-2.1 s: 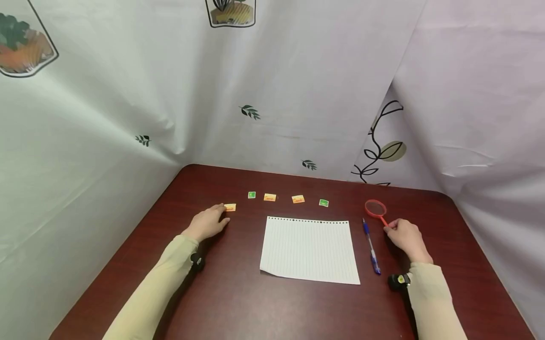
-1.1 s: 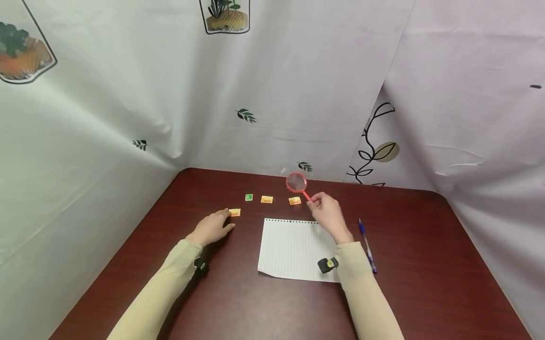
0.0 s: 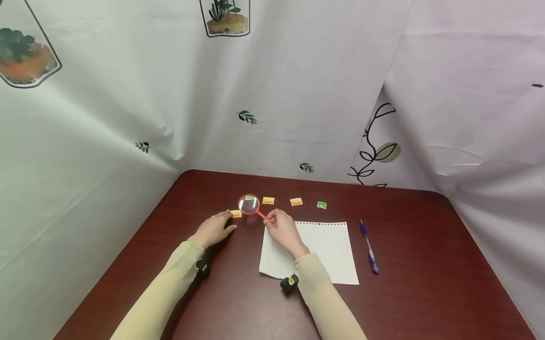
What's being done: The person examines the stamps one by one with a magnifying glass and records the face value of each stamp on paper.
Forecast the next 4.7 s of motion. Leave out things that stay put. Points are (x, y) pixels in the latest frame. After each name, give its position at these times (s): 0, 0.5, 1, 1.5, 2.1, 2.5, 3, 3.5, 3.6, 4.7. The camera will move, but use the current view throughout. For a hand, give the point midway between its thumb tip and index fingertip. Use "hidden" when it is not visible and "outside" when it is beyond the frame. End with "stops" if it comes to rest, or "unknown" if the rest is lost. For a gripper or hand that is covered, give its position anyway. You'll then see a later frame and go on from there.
red magnifying glass: (252, 207) (246, 213) (247, 215) (245, 216) (257, 206) (286, 194) (318, 187) (370, 195) (374, 196) (401, 226)
right hand: (261, 223) (256, 227) (256, 228) (255, 229) (267, 221) (295, 210) (328, 205) (382, 214) (385, 215) (414, 246)

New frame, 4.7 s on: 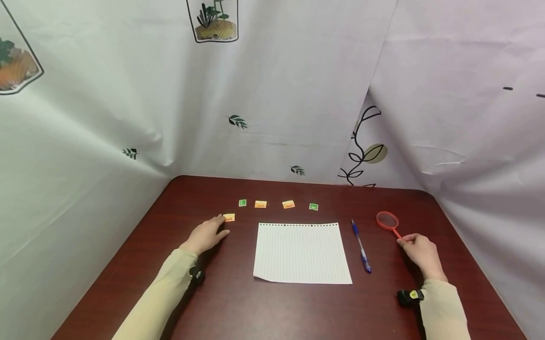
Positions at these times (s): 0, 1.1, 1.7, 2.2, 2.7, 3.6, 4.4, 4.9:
blue ballpoint pen: (361, 246) (361, 246) (361, 246) (361, 248) (348, 248) (340, 241) (335, 234) (346, 206)
right hand: (403, 244) (386, 232) (359, 235) (355, 238) (353, 239) (352, 241) (351, 243) (347, 223)

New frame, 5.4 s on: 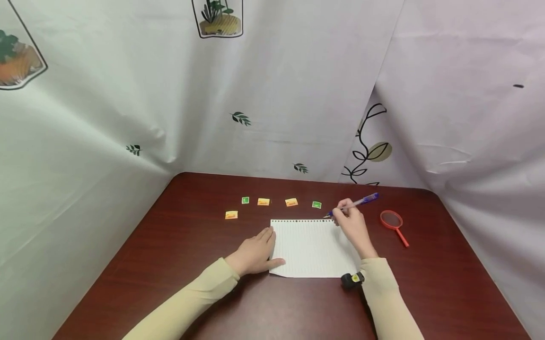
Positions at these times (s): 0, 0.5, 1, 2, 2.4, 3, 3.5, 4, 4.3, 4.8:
blue ballpoint pen: (353, 205) (326, 209) (312, 219) (313, 219) (306, 220) (307, 219) (308, 218) (311, 217) (310, 217) (315, 216)
right hand: (334, 212) (303, 216) (291, 222) (291, 223) (285, 225) (287, 226) (289, 225) (291, 224) stops

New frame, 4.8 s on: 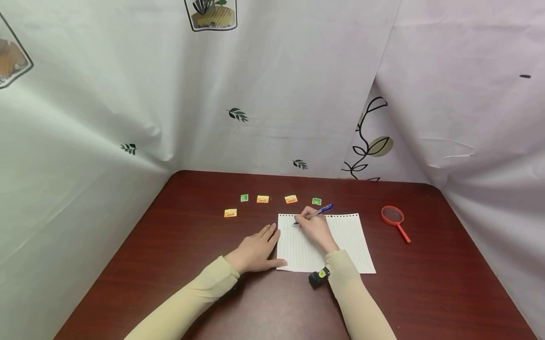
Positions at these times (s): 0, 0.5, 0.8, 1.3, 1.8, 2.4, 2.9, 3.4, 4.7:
blue ballpoint pen: (315, 213) (312, 215) (310, 216) (312, 215) (310, 215) (313, 213) (314, 212) (316, 212) (323, 223)
right hand: (293, 221) (294, 222) (293, 223) (295, 222) (294, 224) (296, 222) (298, 221) (299, 220) (307, 217)

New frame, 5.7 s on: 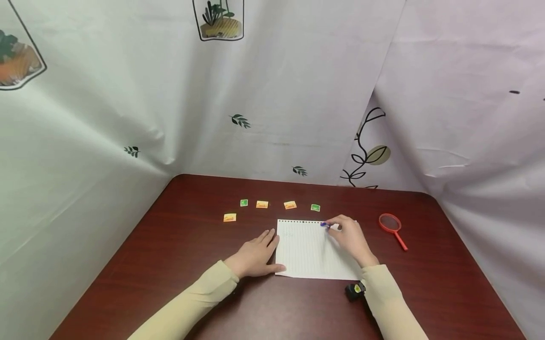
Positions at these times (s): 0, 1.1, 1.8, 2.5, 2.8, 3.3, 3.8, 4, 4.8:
blue ballpoint pen: (332, 227) (369, 205) (373, 213) (371, 221) (371, 226) stops
right hand: (325, 229) (364, 225) (370, 234) (371, 240) stops

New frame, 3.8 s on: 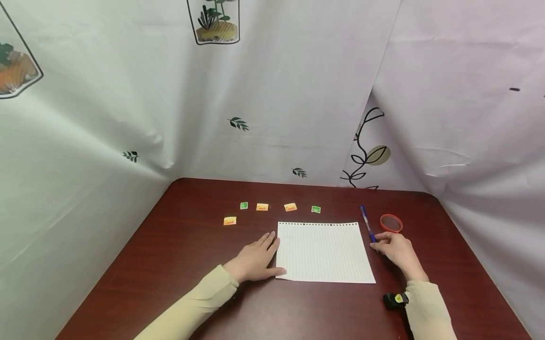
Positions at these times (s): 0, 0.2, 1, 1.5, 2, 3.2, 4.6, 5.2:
red magnifying glass: (394, 228) (394, 228) (394, 228) (394, 228) (394, 228) (392, 229) (345, 188) (301, 167)
right hand: (374, 245) (374, 245) (373, 243) (387, 237) (396, 240) (404, 246) (354, 202) (308, 180)

